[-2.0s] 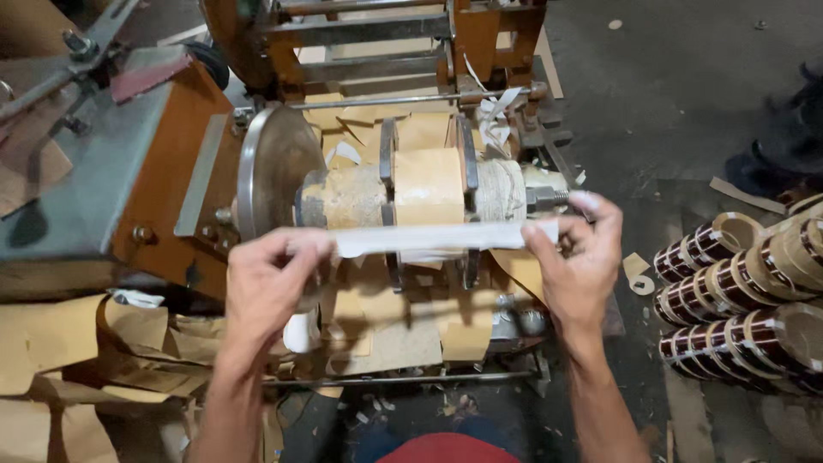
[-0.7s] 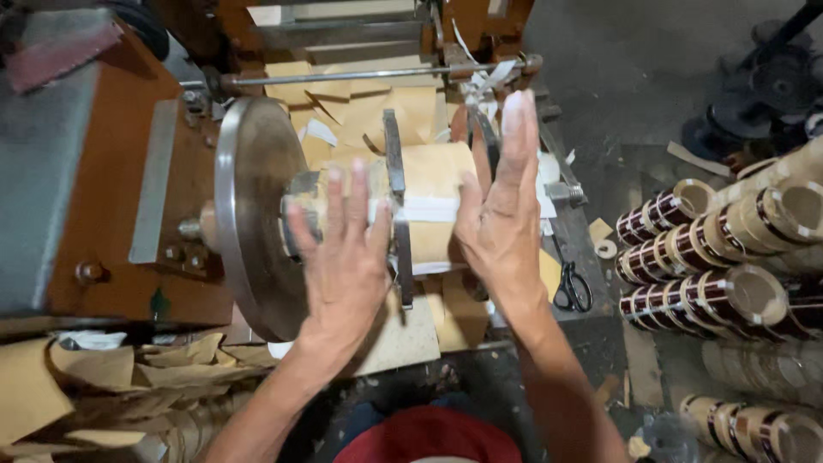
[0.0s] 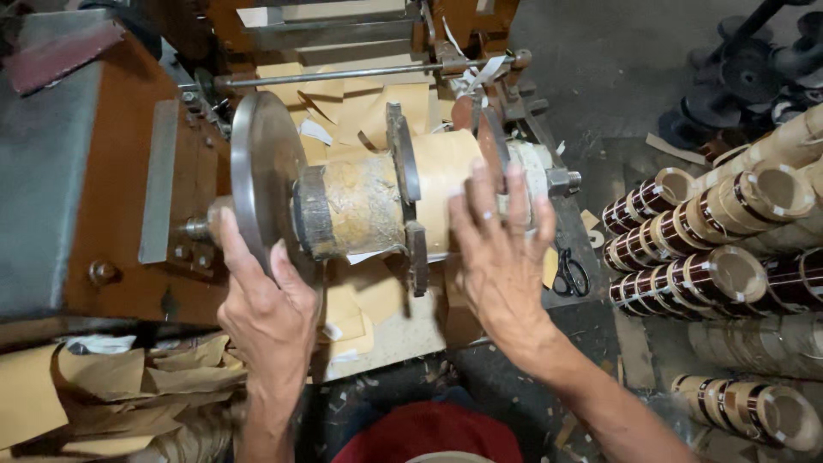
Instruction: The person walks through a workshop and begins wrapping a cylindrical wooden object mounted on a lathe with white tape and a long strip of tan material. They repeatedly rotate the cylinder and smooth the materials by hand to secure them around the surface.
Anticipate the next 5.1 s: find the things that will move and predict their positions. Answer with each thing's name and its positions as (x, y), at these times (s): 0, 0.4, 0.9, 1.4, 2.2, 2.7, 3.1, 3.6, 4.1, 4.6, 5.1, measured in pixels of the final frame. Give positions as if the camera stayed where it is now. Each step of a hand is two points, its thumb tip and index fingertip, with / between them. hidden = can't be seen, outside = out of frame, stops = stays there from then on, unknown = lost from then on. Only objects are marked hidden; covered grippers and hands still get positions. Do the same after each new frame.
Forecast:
paper-covered cylindrical spool with flanges: (444, 193) (447, 193) (451, 191) (439, 194) (458, 182) (454, 191) (454, 191) (454, 191) (454, 191) (454, 191) (445, 190)
white tape strip: hidden hidden hidden hidden hidden hidden (276, 321) (372, 318) (459, 196) (456, 199) (447, 201)
left hand: (276, 244)/(219, 208) (318, 323)/(282, 293) (386, 334)/(390, 308) (389, 281)/(386, 243) (378, 382)/(378, 376) (334, 392)/(335, 386) (292, 404)/(295, 401) (339, 328)/(333, 311) (377, 196)/(371, 200) (384, 213)/(388, 198) (366, 237)/(387, 192)
right hand: (490, 245)/(461, 192) (495, 247)/(469, 201) (386, 261)/(378, 211) (553, 235)/(526, 203) (460, 225)/(456, 201) (355, 353)/(333, 326) (291, 377)/(285, 339) (411, 329)/(414, 320) (534, 189)/(548, 194) (504, 192)/(559, 154) (557, 171)/(584, 143)

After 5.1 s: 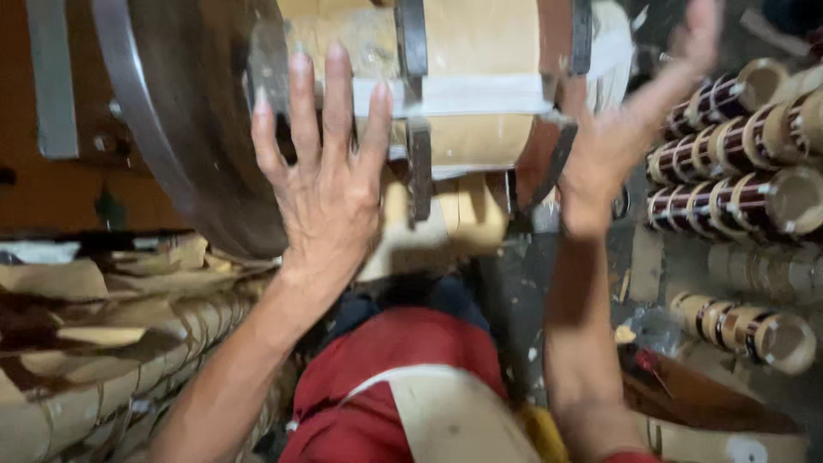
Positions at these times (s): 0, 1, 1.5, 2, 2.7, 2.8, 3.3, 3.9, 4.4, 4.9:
white tape strip: (478, 94) outside stops
white tape strip: hidden (271, 214) (305, 214) (392, 194) (471, 198) (437, 239) (425, 234) (324, 263) (336, 275) (517, 142)
left hand: (358, 136)/(390, 70) (201, 355)/(196, 344) (310, 251)/(304, 236) (292, 255)/(281, 248) (365, 197)/(356, 191) (344, 226)/(338, 225) (351, 216)/(351, 208) (356, 261)/(350, 258) (361, 306)/(368, 295) (334, 159)/(338, 159)
right hand: (658, 57)/(727, 10) (268, 271)/(267, 229) (323, 246)/(323, 234) (543, 127)/(564, 129) (547, 202)/(575, 172) (503, 198)/(547, 129) (522, 203)/(541, 110) (374, 209)/(388, 143) (398, 138)/(403, 80) (691, 67)/(708, 8)

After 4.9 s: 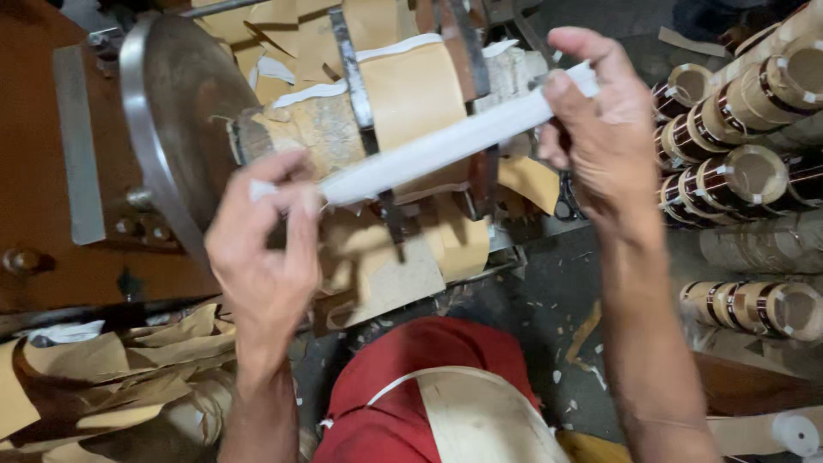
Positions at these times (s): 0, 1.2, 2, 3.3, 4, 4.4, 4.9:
paper-covered cylindrical spool with flanges: (414, 116) (413, 124) (392, 149) (420, 123) stops
white tape strip: (435, 150) (428, 128) (436, 130) stops
narrow white tape tie: hidden hidden (528, 72) (478, 66) (483, 110) (511, 96) (525, 123)
left hand: (304, 196)/(308, 197) (348, 200)/(339, 153) (354, 231)/(335, 169) (527, 140)/(507, 124) (523, 175)/(497, 143) (537, 165)/(527, 140) (538, 147)/(533, 133)
right hand: (544, 74)/(545, 36) (496, 97)/(576, 22) (527, 86)/(525, 79) (468, 0)/outside (540, 197)/(525, 197) (564, 130)/(540, 134) (523, 120)/(509, 113)

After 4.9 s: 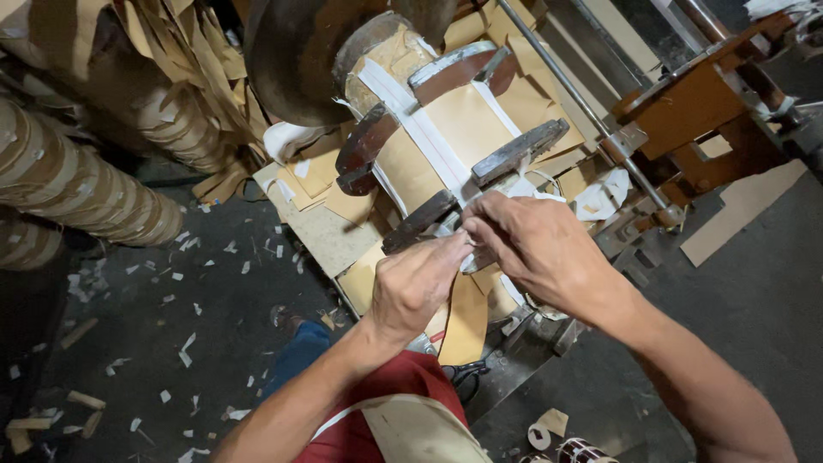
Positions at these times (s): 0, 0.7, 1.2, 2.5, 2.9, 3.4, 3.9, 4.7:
narrow white tape tie: hidden hidden hidden outside (374, 99) (400, 101) (382, 79) (359, 100)
left hand: (456, 254)/(464, 239) (454, 255)/(463, 252) (420, 265)/(429, 241) outside (326, 92)/(343, 95) (360, 119)/(373, 103) (331, 113)/(352, 107) (344, 113)/(334, 105)
right hand: (471, 225)/(476, 214) (480, 268)/(473, 245) (496, 240)/(489, 220) outside (484, 139)/(479, 137) (293, 230)/(299, 241) (333, 131)/(336, 87) (387, 102)/(407, 97)

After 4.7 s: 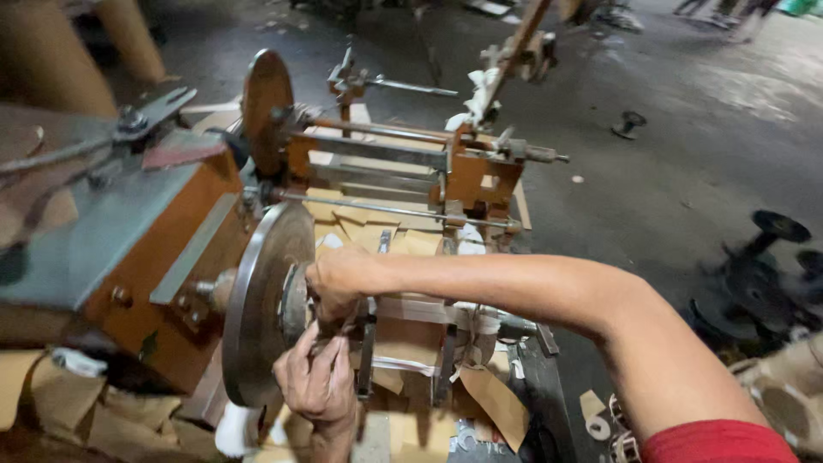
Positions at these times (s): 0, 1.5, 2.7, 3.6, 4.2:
narrow white tape tie: (328, 322) (350, 308) stops
left hand: (340, 336)/(334, 338) (292, 439)/(294, 439) (388, 371)/(384, 365) (273, 440)/(275, 424) outside
right hand: (333, 308)/(342, 293) (464, 289)/(461, 274) (487, 392)/(489, 380) (335, 462)/(334, 448) (289, 444)/(295, 410)

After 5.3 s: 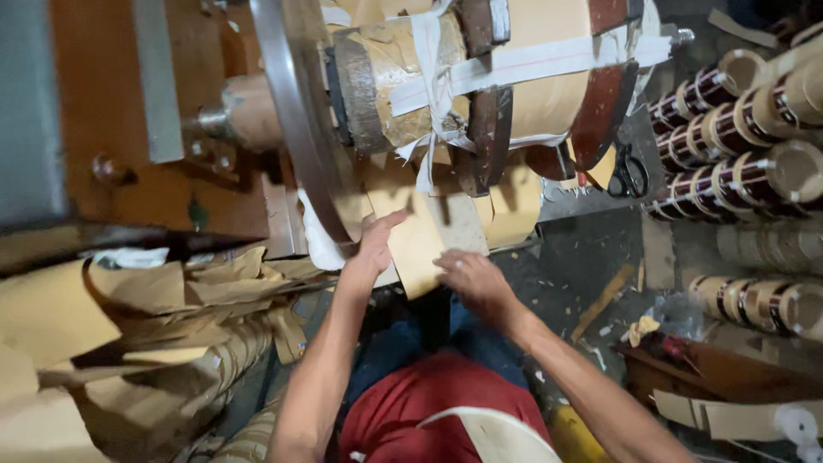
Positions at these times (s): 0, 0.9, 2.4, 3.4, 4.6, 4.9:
long tan paper strip: (411, 242) (427, 250) (507, 193) (483, 158) (509, 280) (489, 276)
left hand: (405, 210)/(412, 206) (441, 241)/(436, 232) (569, 41)/(549, 38) (500, 177)/(502, 175) (517, 303)/(514, 297) (484, 297)/(482, 293)
right hand: (451, 291)/(441, 278) (543, 375)/(546, 356) (558, 298)/(543, 292) (606, 146)/(625, 125) outside (576, 60)/(562, 6)

